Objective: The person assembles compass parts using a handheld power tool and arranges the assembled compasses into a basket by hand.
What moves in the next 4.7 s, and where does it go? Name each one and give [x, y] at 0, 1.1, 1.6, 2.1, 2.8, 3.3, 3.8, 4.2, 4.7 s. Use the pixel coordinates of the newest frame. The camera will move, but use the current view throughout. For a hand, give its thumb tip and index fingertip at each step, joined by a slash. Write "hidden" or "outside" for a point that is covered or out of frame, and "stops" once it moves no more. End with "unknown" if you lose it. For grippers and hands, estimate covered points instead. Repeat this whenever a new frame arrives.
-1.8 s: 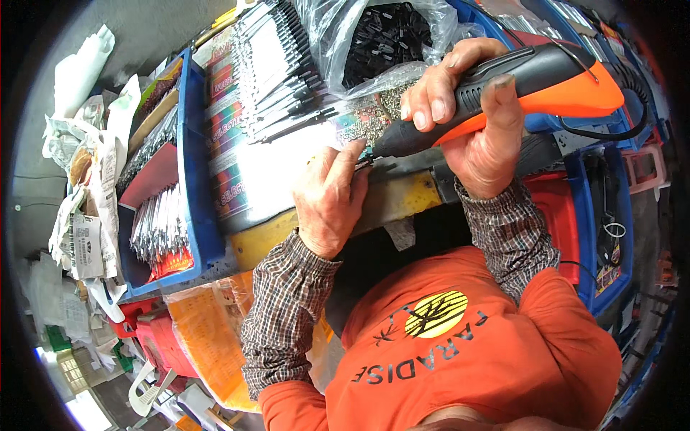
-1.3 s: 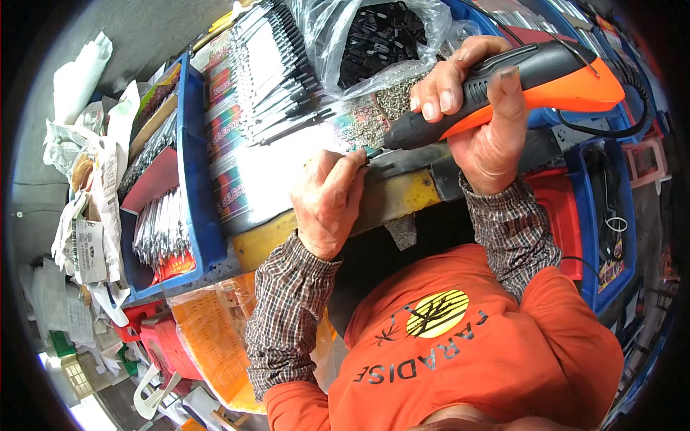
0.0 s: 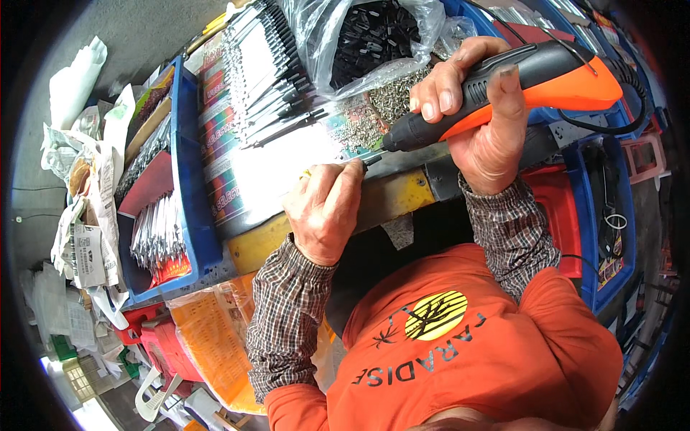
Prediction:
orange and black electric screwdriver: [502, 92] [496, 96] [503, 94] [502, 98] [494, 155] [433, 225] [384, 271] [377, 263] [365, 265]
silver compass with black head: [363, 164] [363, 171] [368, 165] [365, 165] [329, 217] [331, 249] [347, 251] stops
left hand: [354, 175]/[357, 164] [357, 176]/[360, 161] [353, 179]/[361, 161] [351, 176]/[357, 162] [332, 224]/[335, 212] [333, 252]/[333, 239] [345, 241]/[349, 234] stops
right hand: [520, 76]/[462, 58] [547, 79]/[459, 56] [552, 80]/[472, 52] [550, 82]/[473, 58] [564, 171]/[453, 94] [464, 291]/[378, 172] [374, 318]/[331, 192] [415, 317]/[333, 203] unknown

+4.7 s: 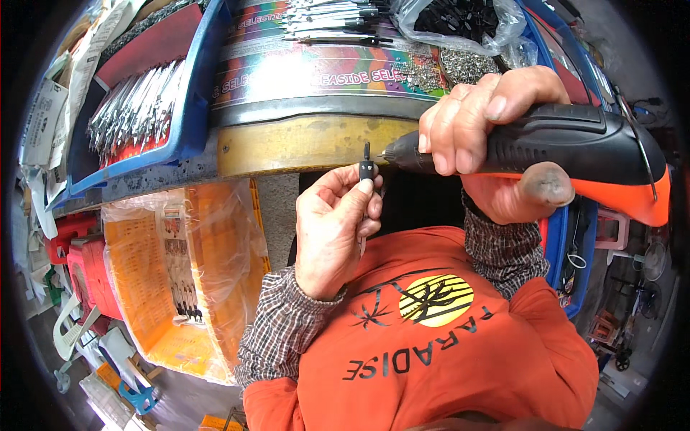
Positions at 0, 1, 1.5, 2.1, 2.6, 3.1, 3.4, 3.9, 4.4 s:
orange and black electric screwdriver: [536, 152] [525, 144] [507, 125] [515, 135] [503, 144] [486, 118] [485, 115] [502, 134] [570, 142]
silver compass with black head: [365, 189] [369, 177] [369, 171] [366, 174] [367, 172] [367, 170] [368, 170] [371, 172] [374, 184]
left hand: [369, 180]/[373, 171] [375, 175]/[374, 176] [381, 173]/[379, 174] [377, 174]/[377, 175] [378, 172]/[379, 174] [381, 173]/[383, 176] [382, 174]/[383, 177] [384, 175]/[385, 177] [378, 188]/[378, 177]

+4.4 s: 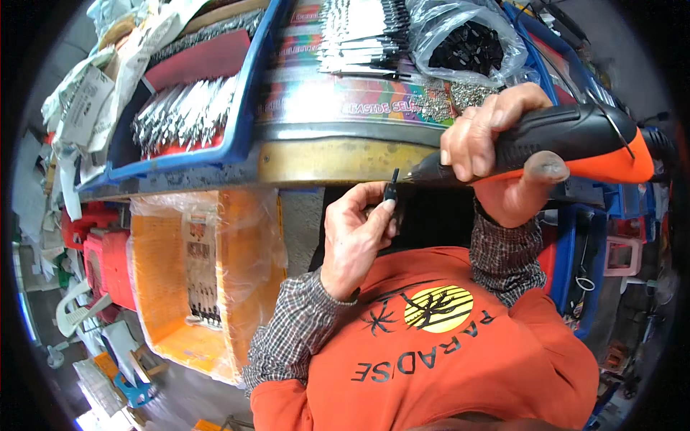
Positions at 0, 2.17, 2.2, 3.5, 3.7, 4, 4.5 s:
orange and black electric screwdriver: [534, 149] [557, 128] [557, 127] [563, 113] [560, 118] [562, 120] [566, 120]
silver compass with black head: [390, 196] [297, 113] stops
silver compass with black head: [370, 74] [393, 112] [395, 113] [421, 132] stops
left hand: [393, 203]/[394, 194] [387, 121]/[385, 110] [389, 125]/[387, 112] [409, 140]/[411, 132] [407, 140]/[410, 132] [412, 142]/[420, 123] [408, 143]/[418, 128]
right hand: [548, 178]/[498, 120] [542, 111]/[521, 96] [542, 109]/[519, 95] [571, 107]/[533, 81] [557, 102]/[531, 82] [563, 110]/[539, 86] [567, 109]/[543, 88]

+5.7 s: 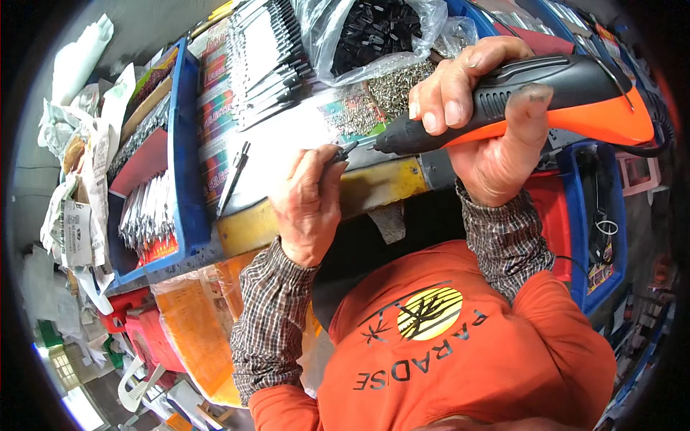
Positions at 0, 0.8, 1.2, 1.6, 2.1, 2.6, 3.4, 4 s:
orange and black electric screwdriver: [517, 103] [413, 203] [397, 211] [387, 211] [384, 212] [356, 217] [333, 223] [345, 230]
silver compass with black head: [339, 156] [332, 235] [341, 233] [342, 230] [346, 220] [349, 219] stops
left hand: [337, 164]/[335, 152] [332, 235]/[334, 221] [342, 225]/[344, 217] [341, 220]/[345, 218] [346, 216]/[348, 215] stops
right hand: [569, 106]/[474, 58] [433, 288]/[364, 154] [392, 269]/[347, 148] [422, 265]/[343, 152] [422, 260]/[336, 164] [415, 300]/[321, 193] [407, 320]/[303, 205] [446, 328]/[300, 208]

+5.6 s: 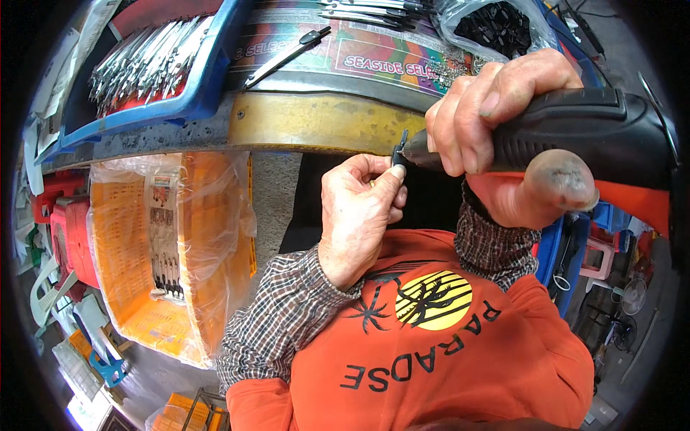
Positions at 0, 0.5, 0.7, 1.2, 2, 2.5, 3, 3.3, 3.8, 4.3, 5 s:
orange and black electric screwdriver: [555, 141] [578, 161] [590, 181] [586, 161] [519, 144] [509, 126] [498, 125] [495, 124] [498, 123] [497, 125] [485, 129]
silver compass with black head: [287, 57] [287, 57] [287, 57] [313, 33] [152, 234] [170, 225] hidden hidden hidden hidden hidden
silver compass with black head: [398, 161] [395, 154] [384, 158] [308, 37] [188, 192] [173, 222] hidden hidden hidden hidden hidden
left hand: [401, 165]/[400, 168] [397, 159]/[397, 163] [377, 164]/[372, 164] [291, 56]/[285, 47] [194, 203]/[192, 193] [179, 224]/[171, 218] [183, 221]/[178, 212] [183, 219]/[178, 209] [184, 226]/[179, 219] stops
right hand: [591, 266]/[504, 112] [554, 194]/[491, 86] [583, 218]/[547, 116] [568, 179]/[545, 115] [590, 161]/[547, 109] [580, 122]/[544, 92] [566, 105]/[532, 83] [568, 103]/[533, 89] [561, 89]/[539, 92] [552, 85]/[543, 101] [567, 91]/[521, 81]

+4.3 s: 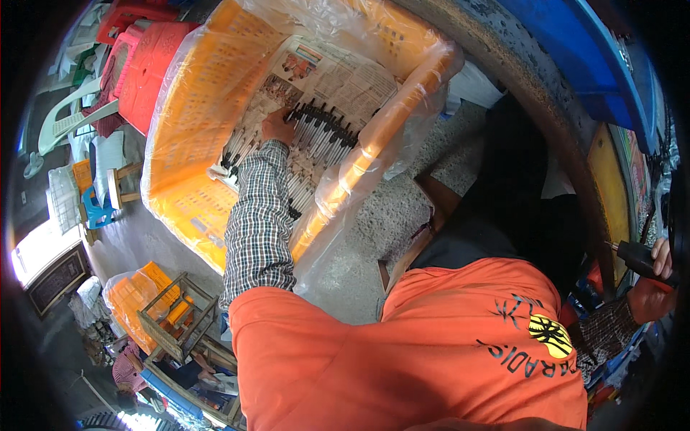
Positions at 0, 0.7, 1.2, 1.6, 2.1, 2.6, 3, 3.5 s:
left hand: [293, 120]/[290, 109] [290, 113]/[289, 105] [288, 109]/[290, 102] [287, 109]/[291, 99] [282, 113]/[289, 102] [278, 88]/[284, 77] [339, 53]/[356, 41] [387, 103]/[406, 98]

